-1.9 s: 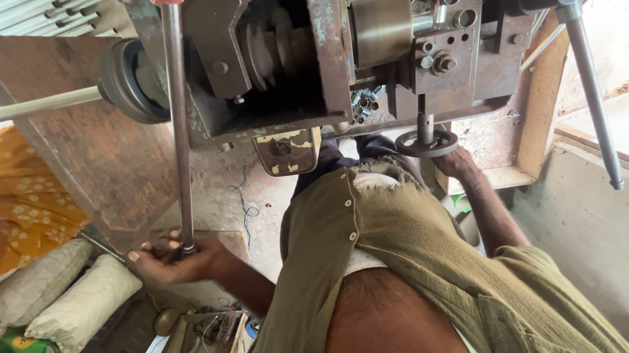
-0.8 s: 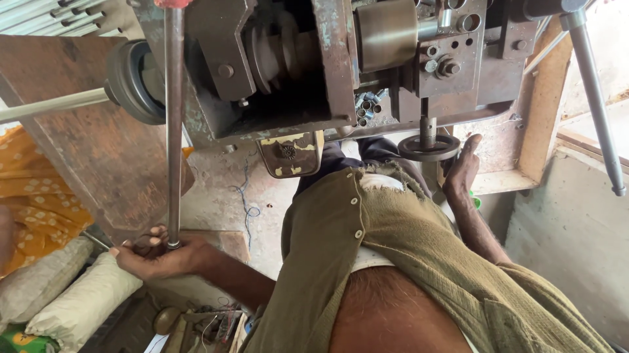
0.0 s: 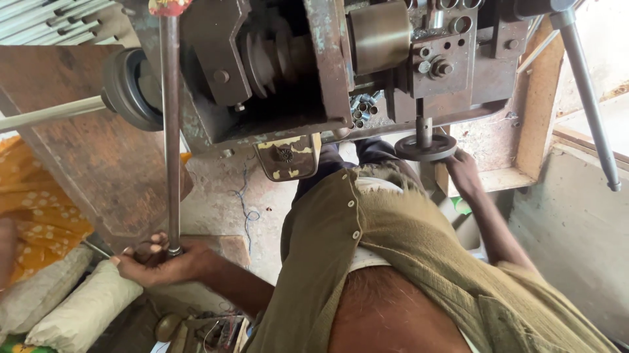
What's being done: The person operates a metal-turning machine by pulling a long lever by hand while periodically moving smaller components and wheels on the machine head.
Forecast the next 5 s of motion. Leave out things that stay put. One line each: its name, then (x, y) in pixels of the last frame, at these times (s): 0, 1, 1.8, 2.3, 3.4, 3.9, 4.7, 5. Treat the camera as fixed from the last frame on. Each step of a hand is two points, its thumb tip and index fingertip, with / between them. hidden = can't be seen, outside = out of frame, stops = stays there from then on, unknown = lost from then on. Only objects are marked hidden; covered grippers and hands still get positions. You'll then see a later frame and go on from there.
left hand: (136, 232)/(95, 254) (109, 260)/(123, 248) (112, 259)/(121, 238) (115, 268)/(105, 244) (110, 267)/(86, 242) (131, 245)/(98, 248) (122, 254)/(113, 248) (159, 231)/(121, 258)
right hand: (442, 152)/(434, 156) (408, 156)/(402, 161) (485, 133)/(447, 152) (414, 147)/(411, 155) (397, 155)/(397, 158) (479, 137)/(444, 155) (435, 152)/(428, 155) (398, 155)/(391, 153)

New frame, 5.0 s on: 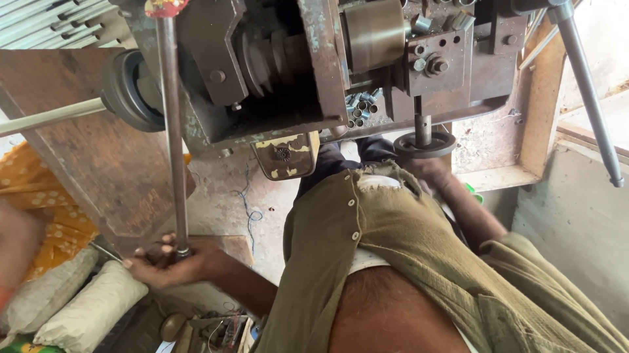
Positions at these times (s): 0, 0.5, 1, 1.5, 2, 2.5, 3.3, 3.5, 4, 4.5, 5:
left hand: (157, 233)/(120, 261) (147, 229)/(112, 258) (126, 252)/(95, 250) (123, 264)/(99, 249) (123, 258)/(98, 250) (165, 234)/(125, 263) (127, 245)/(91, 255) (146, 236)/(111, 257) (135, 253)/(103, 260) (126, 259)/(91, 252) (110, 269)/(98, 244)
right hand: (397, 153)/(390, 150) (439, 158)/(430, 155) (475, 139)/(442, 148) (484, 132)/(454, 158) (395, 151)/(396, 154) (413, 142)/(403, 140) (442, 148)/(427, 155) (474, 137)/(439, 144) (462, 136)/(441, 161) (440, 169)/(427, 173) (398, 157)/(397, 148)

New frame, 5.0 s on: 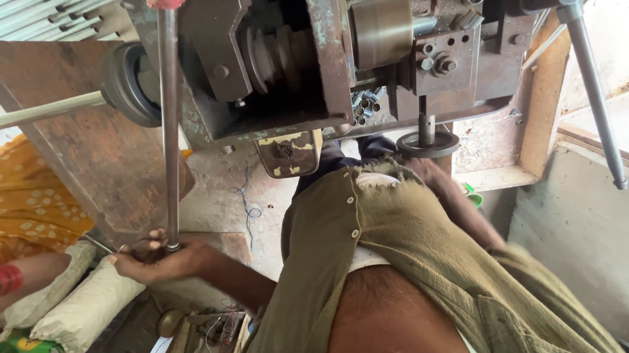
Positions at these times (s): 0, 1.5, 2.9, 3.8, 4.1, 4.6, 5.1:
left hand: (107, 267)/(94, 242) (112, 263)/(107, 240) (136, 233)/(101, 252) (134, 241)/(102, 254) (106, 270)/(94, 248) (104, 263)/(106, 244) (139, 235)/(104, 257)
right hand: (397, 157)/(396, 148) (392, 151)/(390, 156) (452, 143)/(430, 146) (400, 151)/(395, 158) (430, 164)/(417, 166) (393, 153)/(388, 141) (408, 154)/(403, 160)

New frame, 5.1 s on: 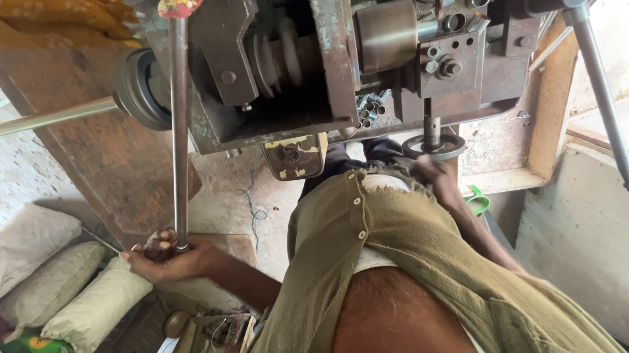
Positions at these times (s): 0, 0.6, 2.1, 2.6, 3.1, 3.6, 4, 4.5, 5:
left hand: (155, 232)/(122, 253) (138, 255)/(113, 242) (148, 232)/(114, 247) (123, 262)/(132, 237) (128, 264)/(123, 242) (147, 243)/(114, 250) (158, 234)/(120, 258) (159, 232)/(127, 256) (154, 232)/(123, 252)
right hand: (420, 154)/(415, 161) (494, 131)/(455, 155) (427, 146)/(426, 138) (488, 134)/(451, 140) (460, 140)/(443, 162) (434, 173)/(421, 181) (417, 145)/(408, 142) (415, 150)/(410, 157) (490, 136)/(455, 159)

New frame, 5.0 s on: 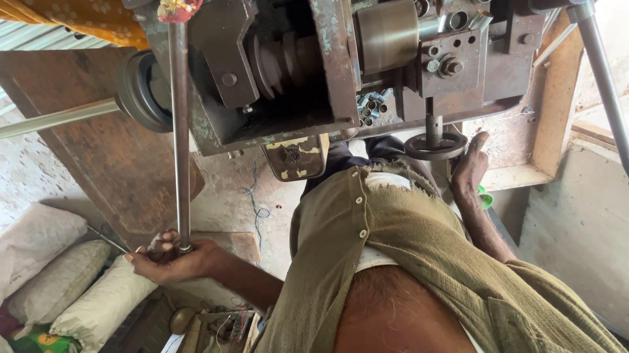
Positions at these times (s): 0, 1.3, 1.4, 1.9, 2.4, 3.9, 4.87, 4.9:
left hand: (155, 235)/(124, 256) (166, 234)/(129, 266) (163, 233)/(124, 262) (155, 236)/(124, 262) (148, 246)/(117, 249) (159, 229)/(125, 258) (140, 252)/(118, 243) (135, 257)/(116, 242)
right hand: (489, 133)/(455, 156) (421, 144)/(415, 145) (407, 156)/(409, 157) (434, 145)/(424, 152) (491, 128)/(460, 155) (452, 156)/(437, 153) (496, 123)/(466, 151) (496, 122)/(465, 151)

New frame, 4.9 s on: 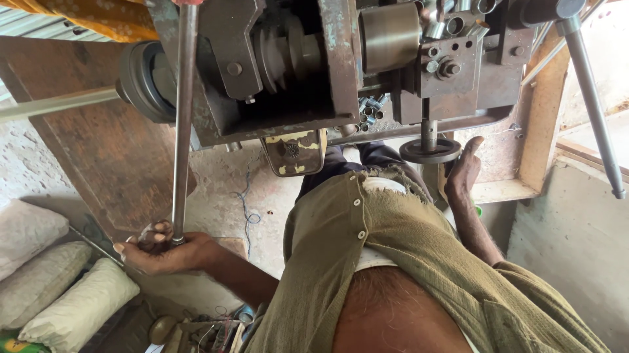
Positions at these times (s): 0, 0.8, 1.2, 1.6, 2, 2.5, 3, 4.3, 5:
long steel lever with red knob: (183, 122) (189, 124) (183, 121) (185, 121) (182, 121) (184, 124) (179, 136) (213, 177) (214, 181)
black metal handwheel: (429, 150) (431, 150) (431, 149) (432, 150) (430, 151) (428, 152) (416, 153) (435, 160) (439, 160)
left hand: (125, 250)/(107, 234) (158, 226)/(128, 250) (158, 227)/(128, 247) (145, 225)/(113, 239) (147, 221)/(113, 238) (135, 242)/(106, 237) (152, 221)/(106, 250) (171, 251)/(153, 253) (170, 261)/(174, 254)
right hand: (484, 138)/(455, 164) (409, 154)/(403, 162) (410, 167)/(402, 169) (431, 154)/(420, 156) (482, 137)/(451, 163) (439, 153)/(431, 159) (406, 174)/(395, 168) (480, 149)/(449, 154) (490, 143)/(457, 147)

